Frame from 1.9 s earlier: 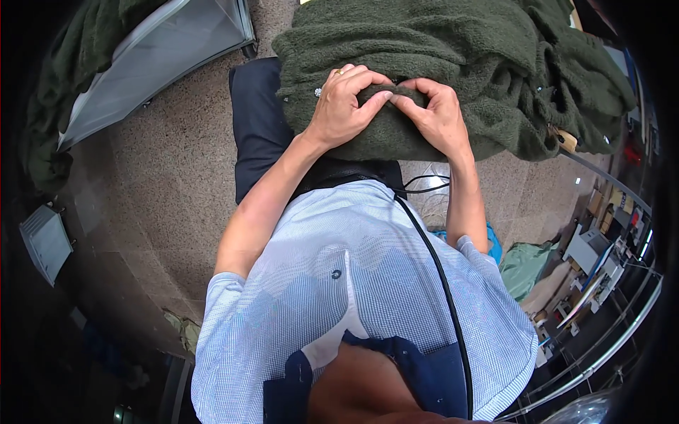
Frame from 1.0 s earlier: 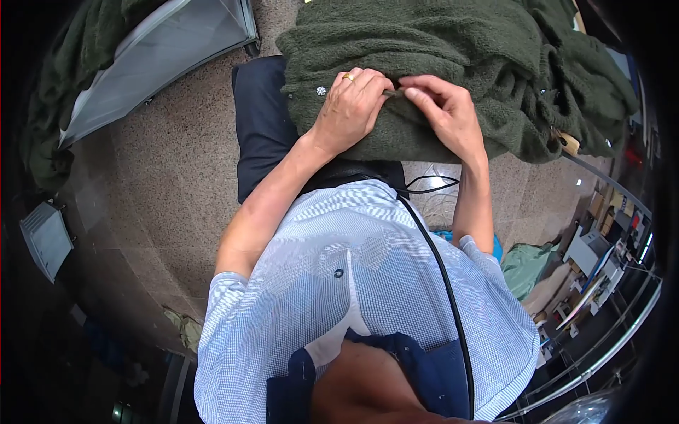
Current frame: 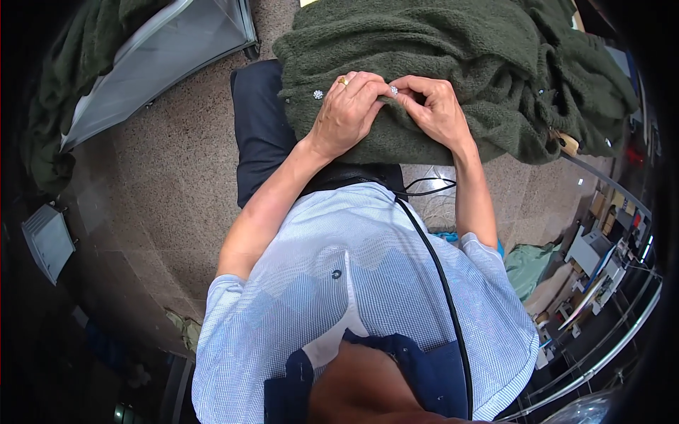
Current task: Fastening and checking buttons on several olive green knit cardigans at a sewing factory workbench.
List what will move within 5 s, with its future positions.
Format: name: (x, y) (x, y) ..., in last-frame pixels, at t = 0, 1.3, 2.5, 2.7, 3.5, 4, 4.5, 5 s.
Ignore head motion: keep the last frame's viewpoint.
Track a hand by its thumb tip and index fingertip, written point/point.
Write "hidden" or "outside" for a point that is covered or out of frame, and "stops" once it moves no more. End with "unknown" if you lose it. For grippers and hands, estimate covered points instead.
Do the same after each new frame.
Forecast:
olive green knit cardigan: (414, 74) (419, 53) (421, 49) (423, 48) (421, 47) (418, 49) (414, 61) (416, 64)
left hand: (379, 101)/(385, 91) (380, 105)/(382, 104) (383, 106)/(381, 91) (381, 103)/(380, 87) (374, 96)/(382, 85) (367, 91)/(376, 83) (369, 95)/(381, 88) (382, 102)/(379, 92)

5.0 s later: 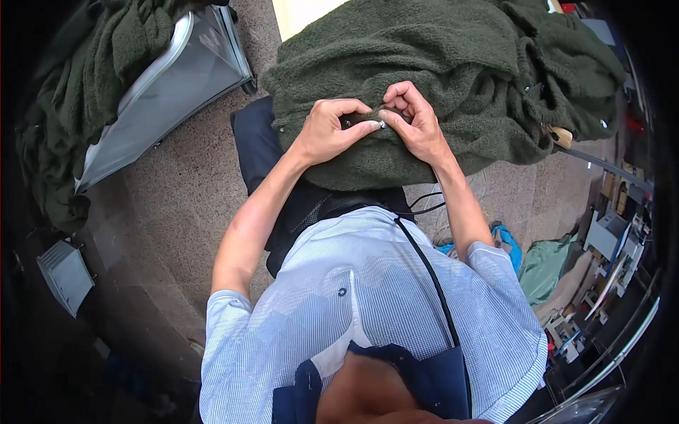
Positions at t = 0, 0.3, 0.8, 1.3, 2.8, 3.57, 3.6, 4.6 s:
olive green knit cardigan: (401, 83) (408, 68) (418, 71) (412, 69) (404, 94) (356, 97) (344, 95) (183, 3)
left hand: (374, 125)/(370, 116) (373, 112)/(370, 104) (377, 128)/(366, 113) (371, 125)/(359, 105) (287, 126)/(280, 108) (243, 123)/(244, 101) (241, 118)/(243, 96) (125, 38)/outside
right hand: (380, 113)/(385, 100) (384, 105)/(388, 91) (378, 113)/(379, 103) (376, 111)/(379, 101) (367, 120)/(370, 113) unknown

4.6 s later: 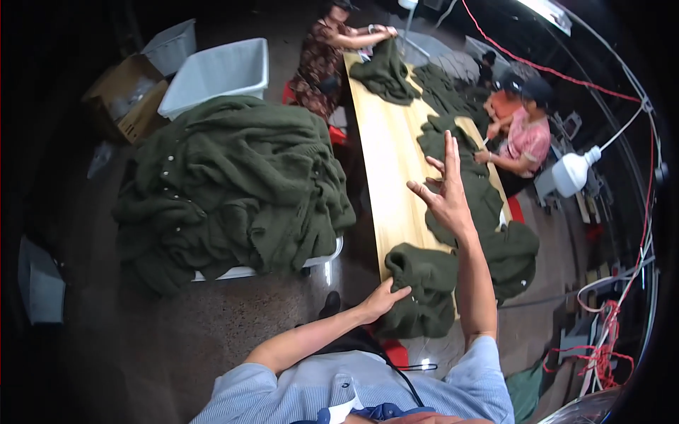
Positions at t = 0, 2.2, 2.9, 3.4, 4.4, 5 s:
olive green knit cardigan: (422, 288) (148, 196) (158, 183) (153, 176) (172, 188) (227, 188)
left hand: (410, 288)/(413, 279) (158, 254)/(158, 259) (137, 167)/(143, 173) (154, 146)/(154, 137) (156, 154)/(155, 146) (270, 253)/(274, 244)
right hand: (409, 181)/(447, 131) (186, 169)/(184, 152) (173, 177)/(170, 152) (174, 171)/(170, 149) (264, 229)/(286, 210) (392, 293)/(411, 278)

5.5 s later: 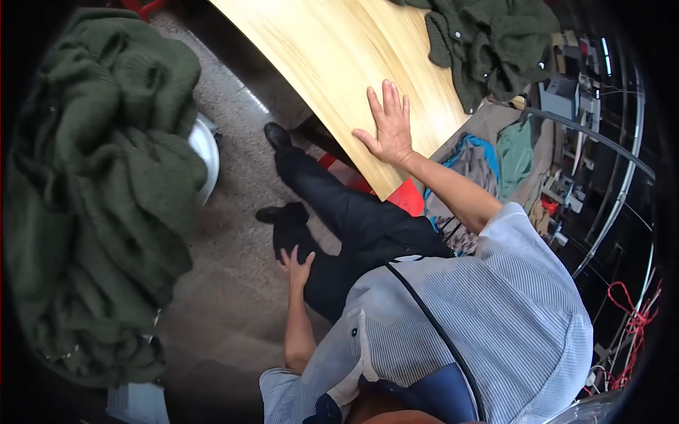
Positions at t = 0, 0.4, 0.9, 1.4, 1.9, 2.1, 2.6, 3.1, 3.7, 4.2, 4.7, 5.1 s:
olive green knit cardigan: (499, 45) (499, 45) (499, 45) (508, 41) (504, 41) (504, 42) (528, 99) (445, 88) (424, 97) (426, 85) (466, 113) (494, 107)
left hand: (311, 253)/(293, 244) (292, 231)/(283, 229) (290, 220)/(275, 220) (316, 233)/(296, 238) (364, 269)/(354, 276) (369, 249)/(362, 255) (387, 172)/(363, 160) (382, 174)/(381, 164) (379, 202)/(383, 196) (396, 186)/(394, 182) (352, 132)/(351, 104) (365, 91)/(338, 70)
right hand: (353, 131)/(370, 88) (357, 130)/(365, 91) (353, 135)/(352, 100) (479, 66)/(486, 55) (476, 72)/(479, 58) (493, 53)/(493, 51) (430, 160)/(435, 159) (414, 169)/(424, 145) (442, 130)/(433, 123) (448, 120)/(440, 114) (511, 188)/(510, 180) (582, 184)/(583, 163)

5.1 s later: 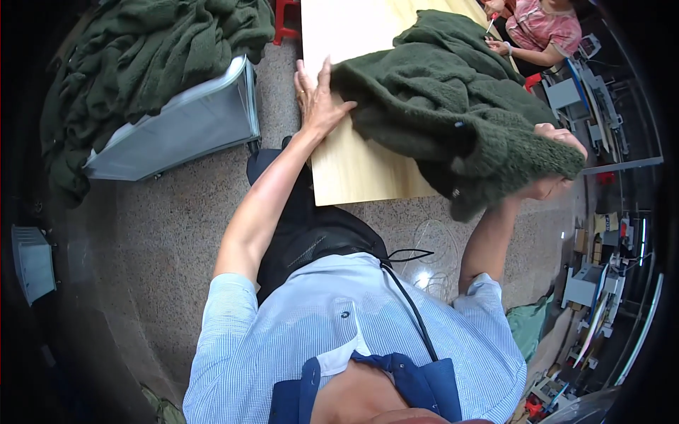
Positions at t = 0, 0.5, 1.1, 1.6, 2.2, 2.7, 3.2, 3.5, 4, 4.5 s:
olive green knit cardigan: (456, 119) (521, 109) (399, 130) (390, 130) (385, 134) (391, 130) (391, 124) (392, 126) (397, 129) (398, 125)
left hand: (350, 98)/(329, 55) (430, 59)/(471, 70) (303, 131)/(314, 128) (288, 126)/(304, 121) (275, 135)/(286, 132) (265, 143)/(281, 142) (298, 190)/(284, 156) (333, 192)/(320, 179) (324, 202)/(325, 191) (334, 181)/(330, 167)

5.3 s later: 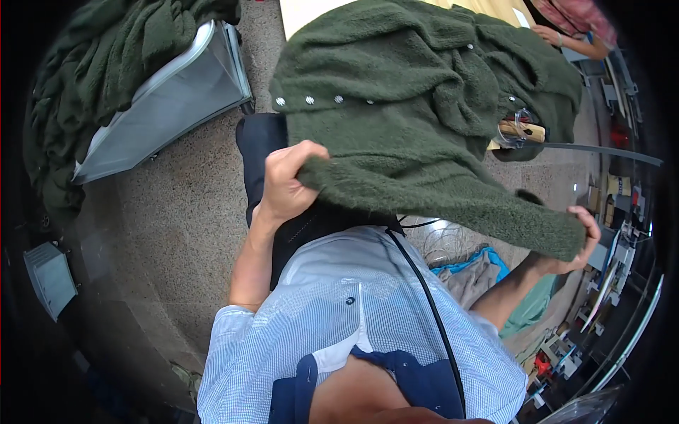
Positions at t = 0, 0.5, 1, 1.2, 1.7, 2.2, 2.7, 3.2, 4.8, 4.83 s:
olive green knit cardigan: (424, 111) (391, 93) (399, 88) (396, 87) (394, 88) (390, 85) (393, 84) (423, 77) stops
left hand: (317, 171)/(321, 159) (297, 135)/(290, 130) (324, 109)/(303, 97) (321, 110)/(296, 101) (307, 114)/(304, 110) (309, 118)/(311, 108) (308, 112)/(311, 103) (308, 111)/(311, 103) (310, 107)/(305, 97) (311, 105)/(306, 95)
right hand: (572, 224)/(580, 213) (396, 102)/(411, 87) (434, 82)/(447, 79) (441, 95)/(448, 70) (320, 104)/(325, 101) (323, 114)/(323, 105) (324, 92)/(320, 86) (323, 101)/(323, 98) (320, 96)/(319, 89) (321, 95)/(319, 87)

